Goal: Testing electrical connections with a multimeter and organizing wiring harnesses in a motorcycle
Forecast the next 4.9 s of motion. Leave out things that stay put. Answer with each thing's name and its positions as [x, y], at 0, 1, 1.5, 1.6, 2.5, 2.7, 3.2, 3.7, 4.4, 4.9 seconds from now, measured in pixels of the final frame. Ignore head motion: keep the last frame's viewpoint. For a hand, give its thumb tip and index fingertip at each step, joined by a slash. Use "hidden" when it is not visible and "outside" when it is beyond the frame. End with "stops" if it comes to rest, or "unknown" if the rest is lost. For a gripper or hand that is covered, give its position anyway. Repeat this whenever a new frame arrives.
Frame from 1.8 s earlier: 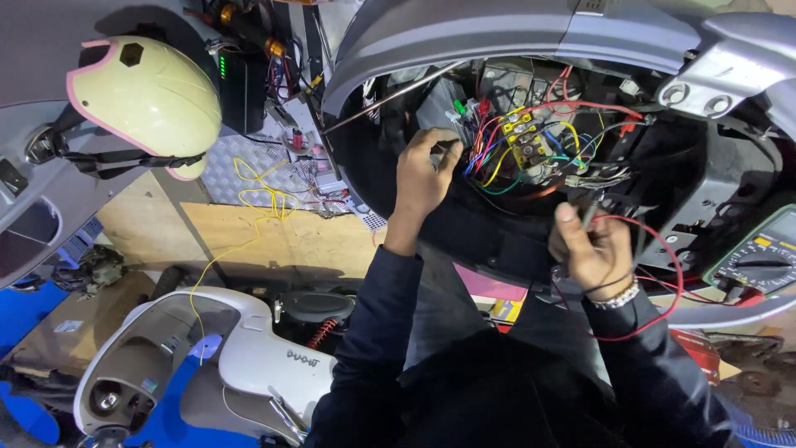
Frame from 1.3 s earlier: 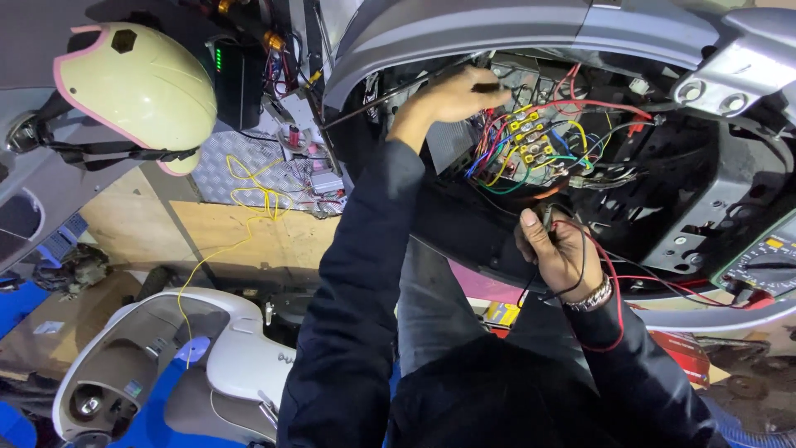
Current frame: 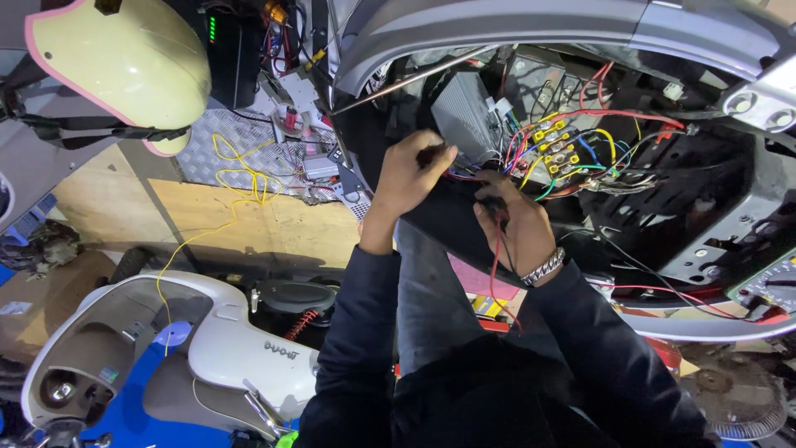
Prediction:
red and black multimeter test probes: [495, 208] [492, 201] [492, 209] [513, 224] [612, 204] [604, 188] [606, 174] [595, 168] [584, 176] [629, 161]
white plastic wire connector: hidden hidden [491, 142] [497, 152] [507, 158] [506, 151] [508, 195] [505, 198] [499, 181] [500, 122]
multicolored wiring harness with plugs: [504, 152] [512, 152] [517, 150] [517, 146] [520, 136] [520, 134] [517, 139] [513, 139] [512, 134] [513, 153]
left hand: [454, 147]/[444, 154] [511, 124]/[520, 122] [497, 151]/[496, 129] [502, 164]/[501, 145] [504, 162]/[508, 151] [503, 148]/[507, 145] [541, 217]/[542, 181] [545, 216]/[547, 190] [529, 192]/[525, 162] [495, 121]/[514, 108]
right hand: [476, 208]/[476, 179] [479, 203]/[479, 177] [480, 203]/[478, 183] [503, 228]/[487, 206] [594, 197]/[580, 185] [612, 177]/[579, 182] [673, 150]/[619, 150] [619, 153]/[600, 145] [566, 163]/[564, 152] [615, 143]/[594, 169]

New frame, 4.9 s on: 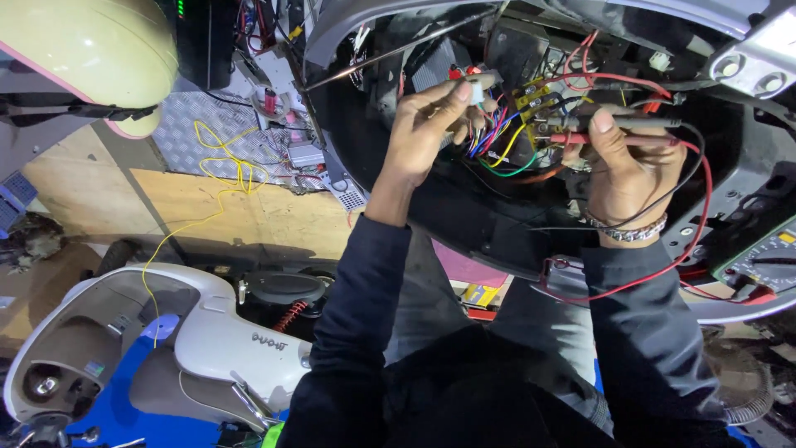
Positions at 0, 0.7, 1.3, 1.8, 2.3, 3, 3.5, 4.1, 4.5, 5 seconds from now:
red and black multimeter test probes: [609, 131] [606, 123] [606, 119] [615, 116] [623, 128] [615, 128] [610, 122] [607, 122] [596, 129] [591, 132]
white plastic wire connector: [475, 92] [498, 104] [506, 106] [519, 121] [532, 126] [531, 131] [534, 135] [535, 129] [547, 128] [548, 132]
multicolored wiring harness with plugs: [490, 127] [484, 137] [482, 141] [486, 116] [491, 128] [487, 132] [485, 136] [486, 134] [486, 123] [488, 112]
left hand: [468, 90]/[490, 78] [494, 104]/[490, 99] [499, 110]/[494, 110] [516, 136]/[518, 113] [530, 131]/[530, 119] [531, 139]/[532, 122] [533, 142]/[535, 123] [536, 137]/[536, 122] [545, 138]/[550, 118] [549, 141]/[553, 123]
right hand: [594, 111]/[573, 141] [590, 101]/[571, 133] [593, 98]/[576, 133] [607, 93]/[586, 137] [614, 106]/[598, 143] [596, 105]/[584, 147] [593, 98]/[597, 149] [591, 103]/[590, 127] [589, 108]/[587, 119] [591, 112]/[587, 122]

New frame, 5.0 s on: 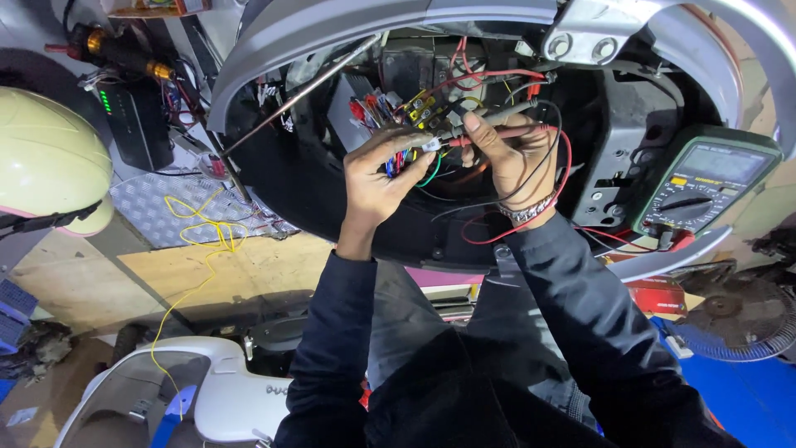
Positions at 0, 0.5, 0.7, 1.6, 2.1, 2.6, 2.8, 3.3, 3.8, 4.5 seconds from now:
red and black multimeter test probes: [485, 129] [486, 130] [484, 130] [724, 254] [703, 234] stops
multicolored wiring harness with plugs: [391, 134] [392, 136] [390, 136] [392, 147] [392, 147] [381, 147] [375, 152] [371, 157] [391, 151] [400, 150]
left hand: [436, 152]/[430, 136] [435, 155]/[429, 139] [432, 157]/[427, 139] [423, 260]/[426, 249] [363, 170]/[359, 163] [380, 157]/[377, 151] [380, 166]/[375, 160] [371, 166]/[363, 159] [366, 170]/[302, 148] [373, 148]/[371, 142]
right hand: [470, 115]/[472, 124] [465, 120]/[471, 125] [463, 119]/[471, 129] [707, 249]/[719, 275] [668, 339]/[712, 318] [387, 154]/[388, 126] [390, 158]/[375, 134] [387, 150]/[380, 134] [407, 142]/[409, 138] [446, 169]/[455, 184]

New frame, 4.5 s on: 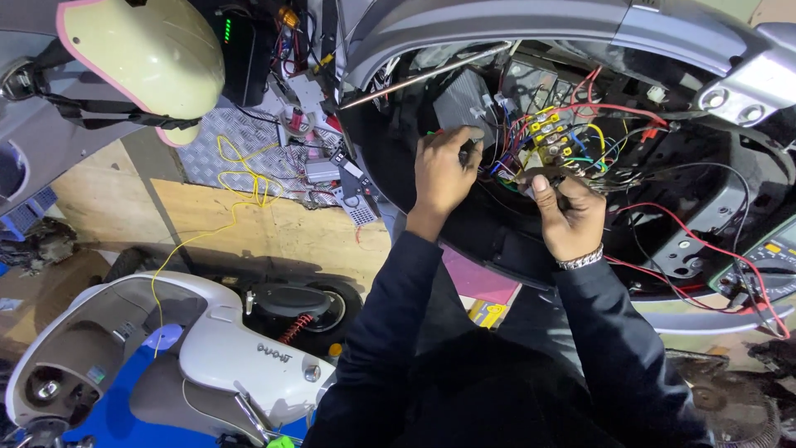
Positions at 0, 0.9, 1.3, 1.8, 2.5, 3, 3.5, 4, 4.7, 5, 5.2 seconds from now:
multicolored wiring harness with plugs: [505, 152] [496, 154] [498, 153] [495, 138] [503, 136] [497, 148] [500, 141] stops
left hand: [480, 143]/[479, 138] [442, 197]/[445, 195] [440, 206]/[437, 204] [489, 177]/[478, 143] [504, 144]/[494, 136] [477, 147]/[465, 143] [466, 147]/[448, 120] [477, 137]/[476, 138] [477, 136]/[470, 131] [460, 144]/[452, 142] [457, 152]/[452, 151]
right hand: [546, 180]/[547, 197] [560, 184]/[556, 197] [565, 187]/[559, 196] [459, 205]/[463, 174] [484, 191]/[487, 172] [474, 217]/[469, 205] [496, 148]/[524, 138] [502, 160]/[512, 160] [490, 153]/[502, 145] [496, 158]/[509, 150] [495, 157]/[510, 146]

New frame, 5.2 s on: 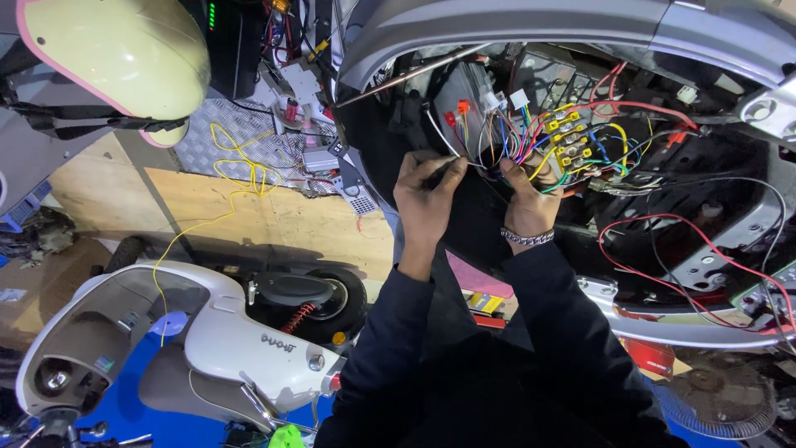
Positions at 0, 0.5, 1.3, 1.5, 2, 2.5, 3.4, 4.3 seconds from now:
white wires with small black connectors: [430, 115] [479, 139] [486, 181] [485, 177] [493, 192] [509, 192] [490, 199] [492, 204]
left hand: [463, 160]/[457, 158] [496, 150]/[494, 146] [499, 192]/[499, 182] [496, 185]/[499, 175] [498, 205]/[495, 203] [504, 219]/[505, 192] [476, 202]/[482, 192] [486, 210]/[488, 202]
right hand: [504, 160]/[520, 148] [505, 161]/[520, 152] [511, 193]/[545, 176] [505, 204]/[531, 195] [500, 192]/[506, 181] [522, 192]/[517, 193] [503, 200]/[507, 200] [500, 201]/[504, 202]

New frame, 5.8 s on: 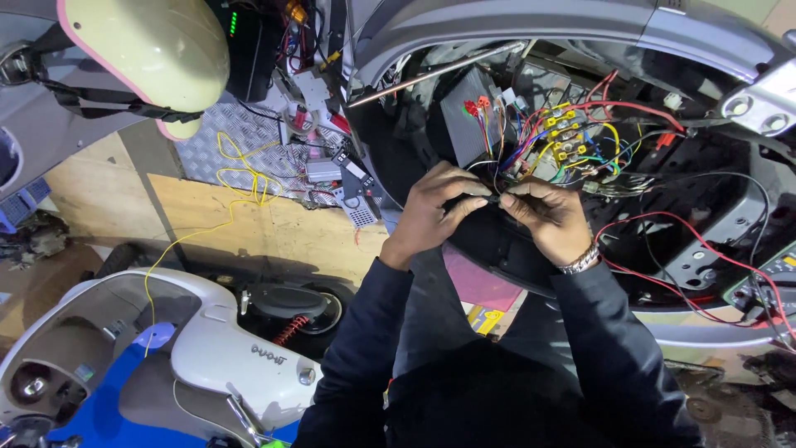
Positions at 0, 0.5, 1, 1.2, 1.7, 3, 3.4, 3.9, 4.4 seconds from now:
multicolored wiring harness with plugs: [507, 147] [507, 148] [512, 152] [516, 168] [512, 180] [519, 163] [510, 152] [514, 168] [515, 173]
white wires with small black connectors: [494, 195] [489, 193] [492, 192] [498, 206] [492, 200] [472, 179] [468, 166] [475, 182] [477, 186]
left hand: [486, 197]/[489, 190] [479, 196]/[482, 186] [486, 201]/[490, 189] [492, 210]/[498, 199] [483, 209]/[485, 196] [467, 186]/[467, 176] [466, 184]/[467, 174] [467, 196]/[471, 187] [472, 204]/[474, 191]
right hand: [502, 195]/[506, 198] [508, 192]/[509, 200] [504, 193]/[503, 203] [503, 198]/[507, 208] [499, 193]/[502, 189] [490, 180]/[489, 165] [475, 161]/[473, 146] [489, 175]/[486, 162] [490, 176]/[486, 167]

